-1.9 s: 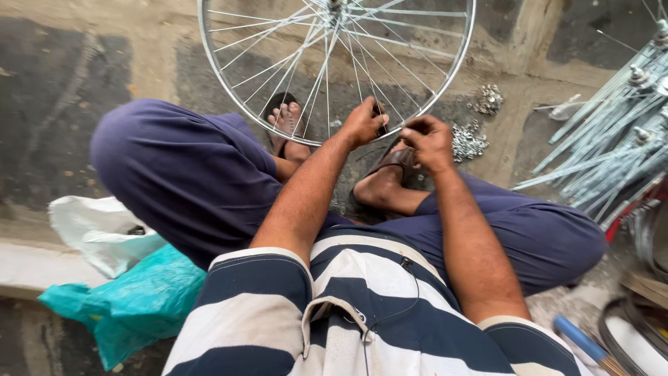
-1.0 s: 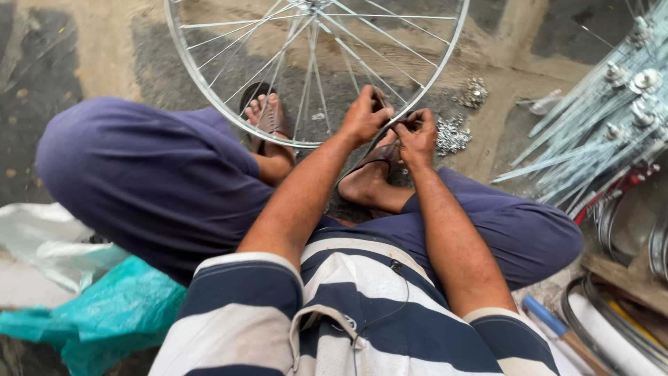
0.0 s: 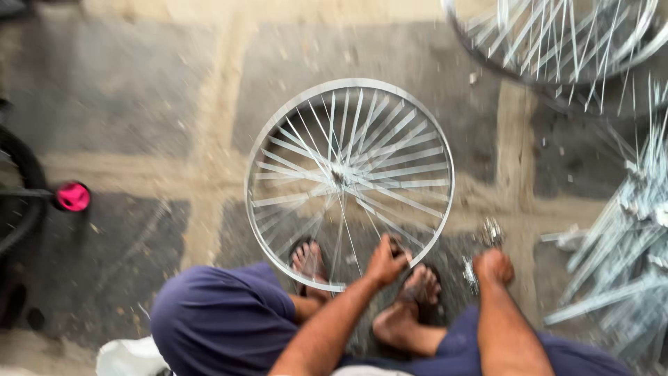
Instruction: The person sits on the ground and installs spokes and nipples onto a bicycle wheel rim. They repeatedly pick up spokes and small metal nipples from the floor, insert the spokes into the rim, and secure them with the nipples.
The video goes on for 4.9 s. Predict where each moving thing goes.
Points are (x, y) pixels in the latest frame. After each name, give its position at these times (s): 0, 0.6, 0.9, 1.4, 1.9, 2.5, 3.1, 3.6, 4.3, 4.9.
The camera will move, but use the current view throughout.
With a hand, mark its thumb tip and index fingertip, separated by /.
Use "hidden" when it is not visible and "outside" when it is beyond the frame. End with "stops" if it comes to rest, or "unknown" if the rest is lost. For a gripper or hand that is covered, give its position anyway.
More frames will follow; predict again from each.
spoked silver bicycle wheel: (348, 183) (342, 181) (342, 174) (362, 186) (359, 181) (344, 167) (332, 165) stops
left hand: (408, 252)/(396, 237) (406, 252)/(392, 236) (407, 245)/(391, 231) (444, 248)/(446, 239) (424, 245)/(424, 236) (364, 205)/(347, 192) (347, 178)/(345, 178) (340, 225)/(328, 199) (346, 235)/(339, 232) (341, 232)/(329, 219)
right hand: (477, 242)/(486, 244) (465, 229)/(471, 225) (473, 218)/(479, 224) (447, 239)/(443, 237) (430, 249)/(429, 242) (423, 233)/(425, 228) (417, 224)/(420, 219) (415, 220)/(418, 215) stops

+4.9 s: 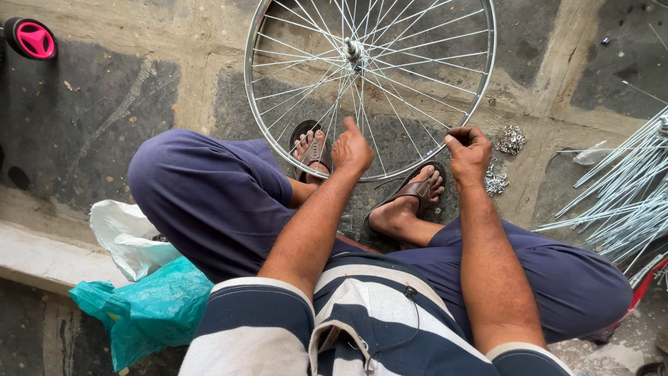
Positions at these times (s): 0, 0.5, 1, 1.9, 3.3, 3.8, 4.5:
spoked silver bicycle wheel: (364, 63) (364, 64) (360, 63) (348, 77) (364, 59) (367, 57) (361, 56)
left hand: (361, 143)/(349, 127) (369, 134)/(361, 135) (381, 130)/(381, 125) (410, 150)/(401, 151) (409, 163)/(399, 145) stops
right hand: (447, 138)/(451, 132) (447, 139)/(450, 133) (444, 138)/(448, 133) (411, 167)/(423, 165) (471, 161)/(483, 160) (505, 152)/(509, 149) (511, 160)/(514, 157)

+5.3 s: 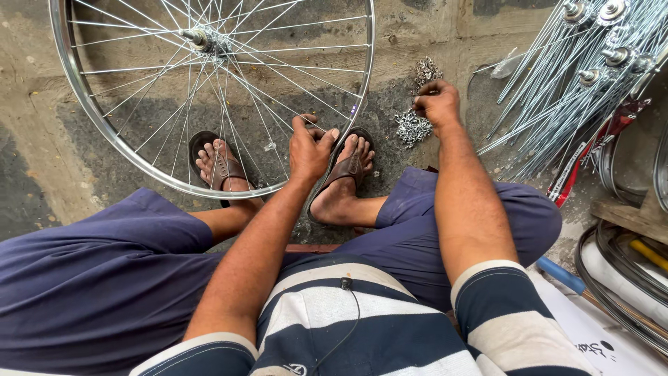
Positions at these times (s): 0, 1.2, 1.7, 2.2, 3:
spoked silver bicycle wheel: (215, 48) (217, 50) (219, 47) (233, 73) (208, 44)
left hand: (334, 134)/(312, 120) (331, 137)/(315, 131) (331, 116)/(324, 109) (353, 118)/(354, 112) (309, 134)/(288, 126)
right hand: (419, 97)/(420, 91) (407, 87)/(412, 86) (394, 81)/(400, 78) (361, 123)/(362, 114) (339, 123)/(337, 114)

